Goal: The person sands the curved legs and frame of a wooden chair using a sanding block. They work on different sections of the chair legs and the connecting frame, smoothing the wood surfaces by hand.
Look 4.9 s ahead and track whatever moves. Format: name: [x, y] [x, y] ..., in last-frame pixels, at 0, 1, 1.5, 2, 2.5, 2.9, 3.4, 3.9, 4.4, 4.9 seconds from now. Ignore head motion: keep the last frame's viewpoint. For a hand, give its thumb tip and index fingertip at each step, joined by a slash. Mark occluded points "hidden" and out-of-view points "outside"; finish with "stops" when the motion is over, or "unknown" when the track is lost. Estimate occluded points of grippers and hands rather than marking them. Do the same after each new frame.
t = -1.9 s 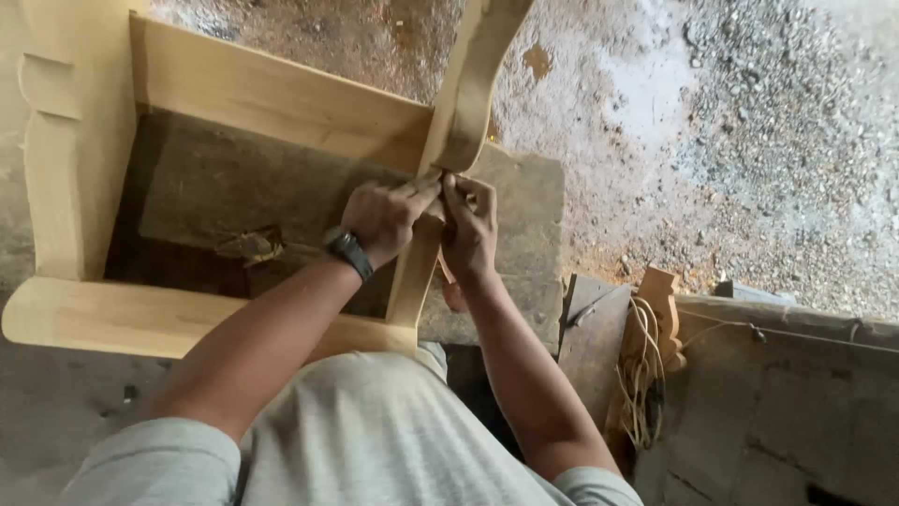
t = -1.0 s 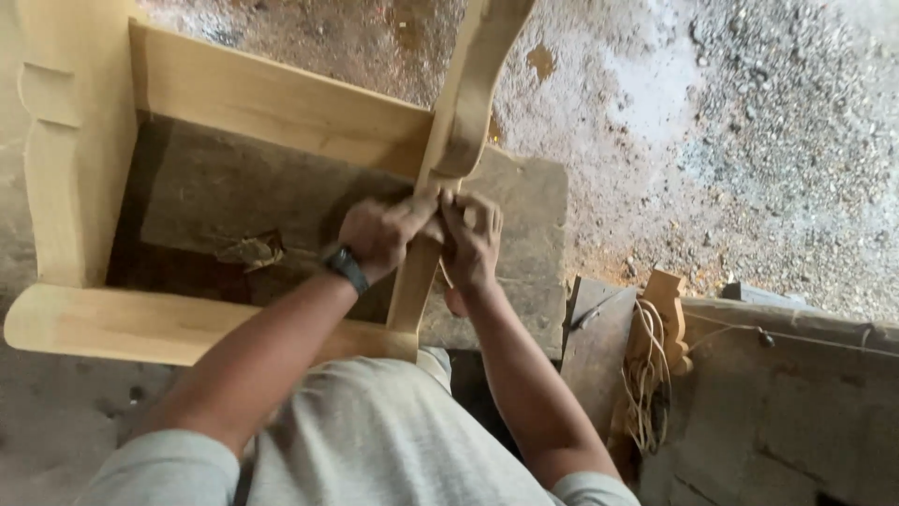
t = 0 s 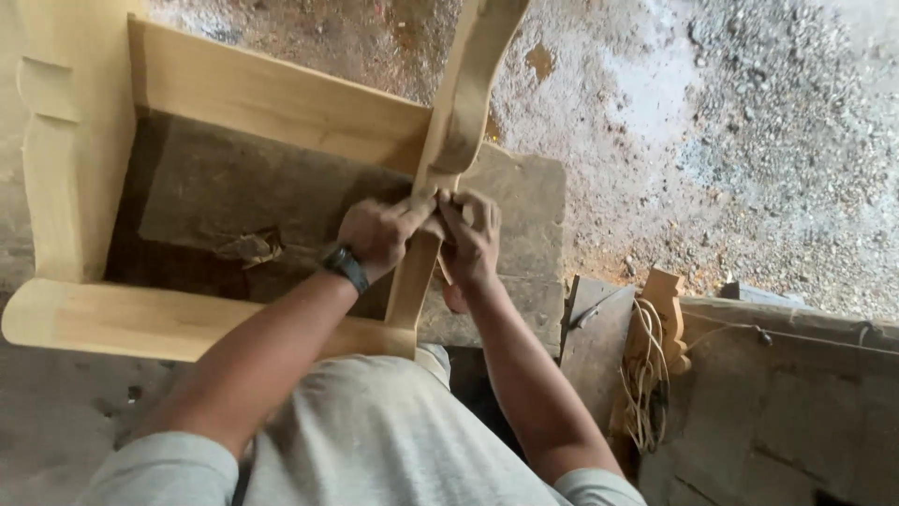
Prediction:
folded reddish-brown sandpaper: [435, 219] [438, 219] [445, 214] [458, 200] [454, 210] [466, 198] [436, 222] [423, 206] [416, 199] [415, 208]
left hand: [408, 221]/[423, 217] [417, 213]/[430, 214] [420, 216]/[428, 223] [428, 205]/[448, 190] [429, 214]/[451, 201] [445, 203]/[455, 197] [403, 215]/[438, 200] [424, 192]/[428, 181] [405, 198]/[431, 177] [405, 202]/[423, 183]
right hand: [443, 219]/[441, 196] [456, 223]/[445, 191] [459, 218]/[448, 182] [462, 206]/[455, 175] [463, 221]/[454, 190] [472, 196]/[456, 187] [443, 210]/[444, 191] [443, 218]/[429, 180] [441, 221]/[427, 176] [442, 227]/[423, 190]

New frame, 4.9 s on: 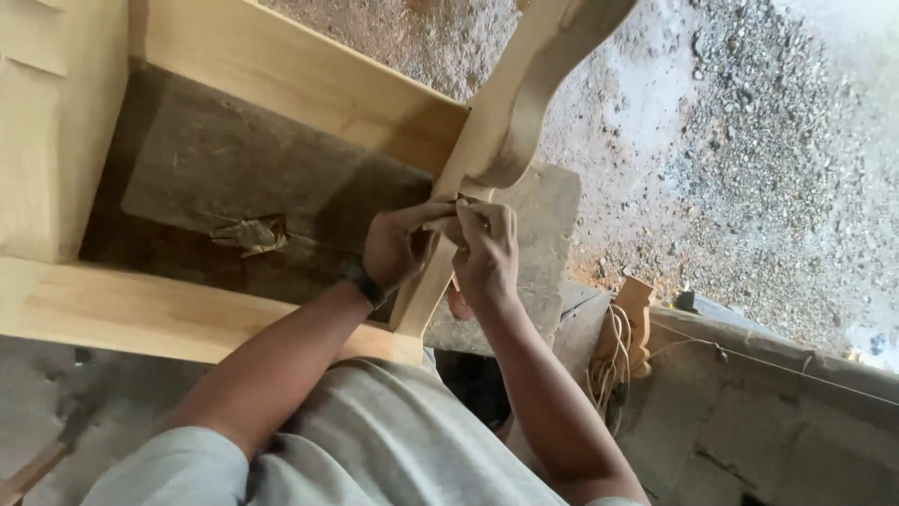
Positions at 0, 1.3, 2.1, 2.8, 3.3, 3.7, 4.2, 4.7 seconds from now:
folded reddish-brown sandpaper: [449, 225] [457, 226] [462, 220] [470, 226] [484, 214] [620, 272] [628, 226] [488, 195]
left hand: [442, 220]/[467, 205] [449, 225]/[469, 207] [454, 207]/[463, 193] [445, 221]/[478, 203] [477, 213]/[496, 191] [294, 276]/[283, 260] [253, 268]/[248, 266] [258, 268]/[245, 265]
right hand: [470, 244]/[459, 207] [473, 222]/[462, 200] [470, 224]/[463, 194] [475, 228]/[478, 200] [495, 215]/[487, 187] [593, 270]/[599, 258] [601, 239]/[638, 222] [497, 210]/[503, 218]

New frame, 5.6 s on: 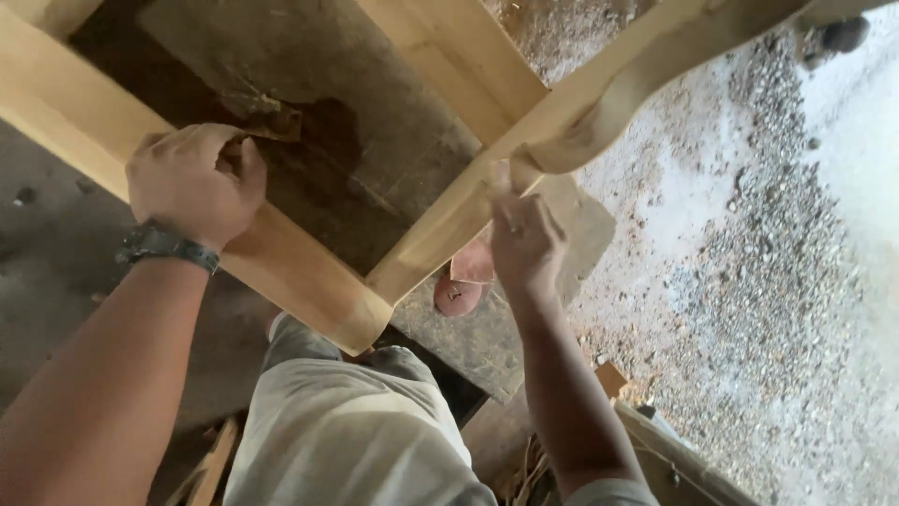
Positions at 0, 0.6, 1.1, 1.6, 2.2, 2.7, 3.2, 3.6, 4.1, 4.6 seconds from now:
folded reddish-brown sandpaper: [503, 190] [557, 195] [531, 181] [535, 184] [491, 192] [507, 160] [494, 157] [481, 167] [492, 180] [500, 181]
left hand: [245, 140]/[244, 138] [249, 142]/[243, 144] [245, 141]/[242, 149] [242, 146]/[236, 174] [249, 146]/[239, 146] [251, 142]/[240, 158] [250, 143]/[242, 161] [253, 147]/[241, 162] [252, 142]/[241, 158] [251, 144]/[240, 166]
right hand: [498, 193]/[502, 215] [524, 178]/[531, 176] [518, 158]/[506, 161] [513, 169]/[543, 160] [476, 178]/[486, 179] [487, 151]/[515, 141] [489, 152]/[491, 180] [471, 145]/[475, 185] [483, 161]/[489, 169] [485, 168]/[499, 178]

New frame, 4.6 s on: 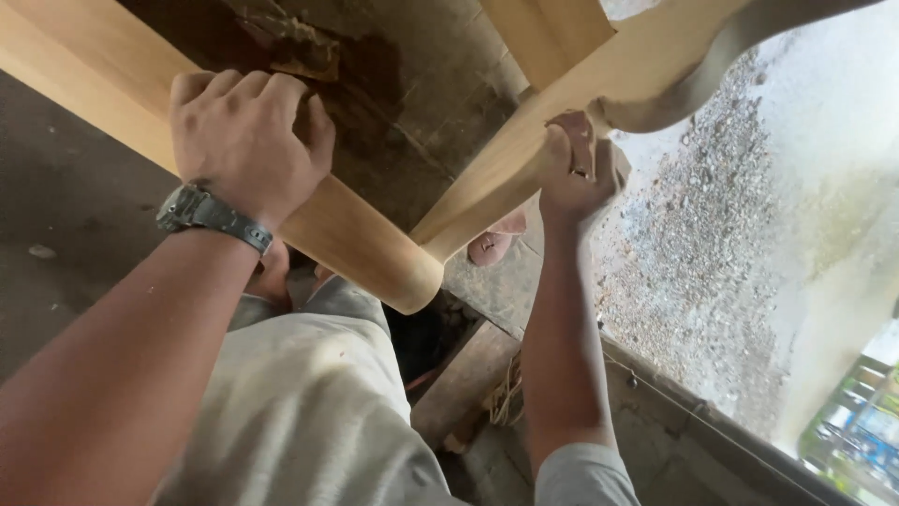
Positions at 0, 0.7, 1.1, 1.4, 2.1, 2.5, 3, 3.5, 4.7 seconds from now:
folded reddish-brown sandpaper: [575, 142] [626, 136] [623, 134] [581, 155] [619, 143] [598, 164] [580, 174] [629, 185] [624, 144]
left hand: [312, 97]/[295, 122] [315, 98]/[304, 117] [303, 100]/[297, 113] [291, 97]/[292, 115] [274, 89]/[264, 147] [270, 97]/[270, 151] [278, 91]/[279, 131] [283, 94]/[283, 106] [296, 92]/[292, 100]
right hand: [559, 127]/[573, 139] [598, 118]/[641, 102] [596, 121]/[642, 108] [563, 138]/[580, 168] [604, 133]/[618, 144] [586, 143]/[591, 177] [571, 156]/[578, 188] [594, 159]/[619, 148] [614, 130]/[619, 119]

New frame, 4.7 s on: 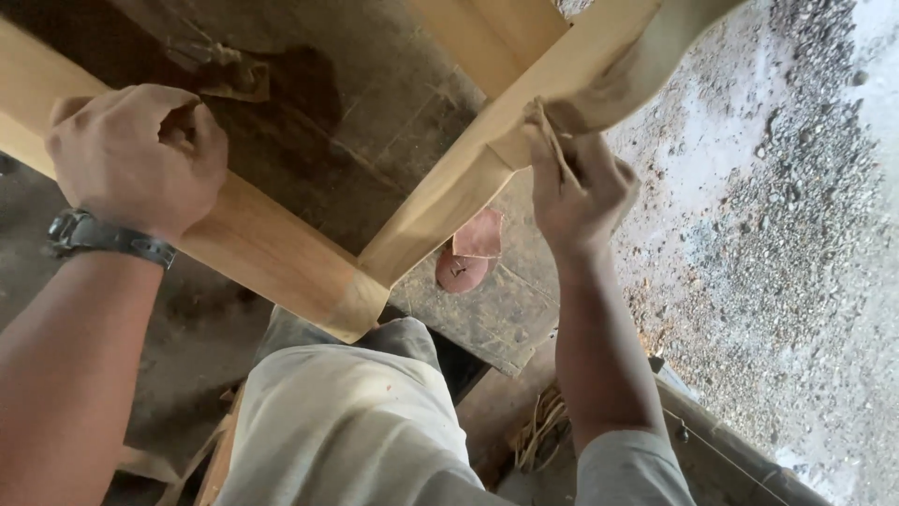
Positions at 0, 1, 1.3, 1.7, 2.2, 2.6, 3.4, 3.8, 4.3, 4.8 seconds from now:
folded reddish-brown sandpaper: [553, 142] [634, 188] [568, 224] [473, 217] [489, 205] [499, 204] [486, 225] [520, 207] [498, 228] [497, 232]
right hand: [537, 125]/[546, 112] [621, 171]/[590, 199] [575, 205]/[579, 190] [451, 216]/[475, 189] [477, 206]/[489, 185] [497, 197]/[504, 181] [481, 213]/[491, 197] [520, 200]/[508, 184] [491, 216]/[493, 205] [490, 225]/[492, 209]

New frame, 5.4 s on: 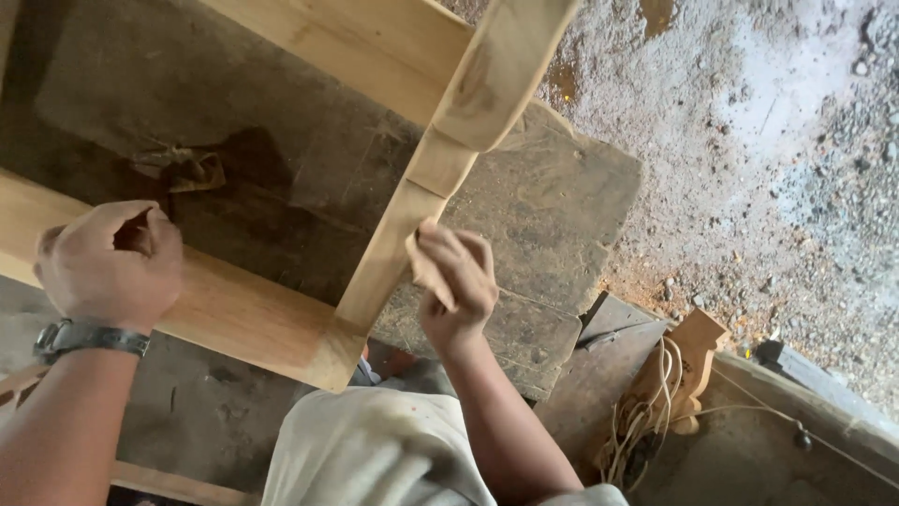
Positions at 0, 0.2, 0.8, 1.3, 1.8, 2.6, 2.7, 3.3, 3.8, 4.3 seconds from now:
folded reddish-brown sandpaper: [428, 266] [439, 242] [447, 241] [444, 254] [448, 256] [494, 219] [473, 202] [466, 210] [462, 219] [475, 206]
right hand: [429, 256]/[420, 240] [454, 236]/[434, 218] [444, 230]/[435, 222] [439, 246]/[429, 237] [442, 251]/[442, 226] [488, 214]/[484, 192] [460, 183]/[477, 158] [454, 177]/[467, 168] [449, 198]/[470, 176] [468, 179]/[477, 161]

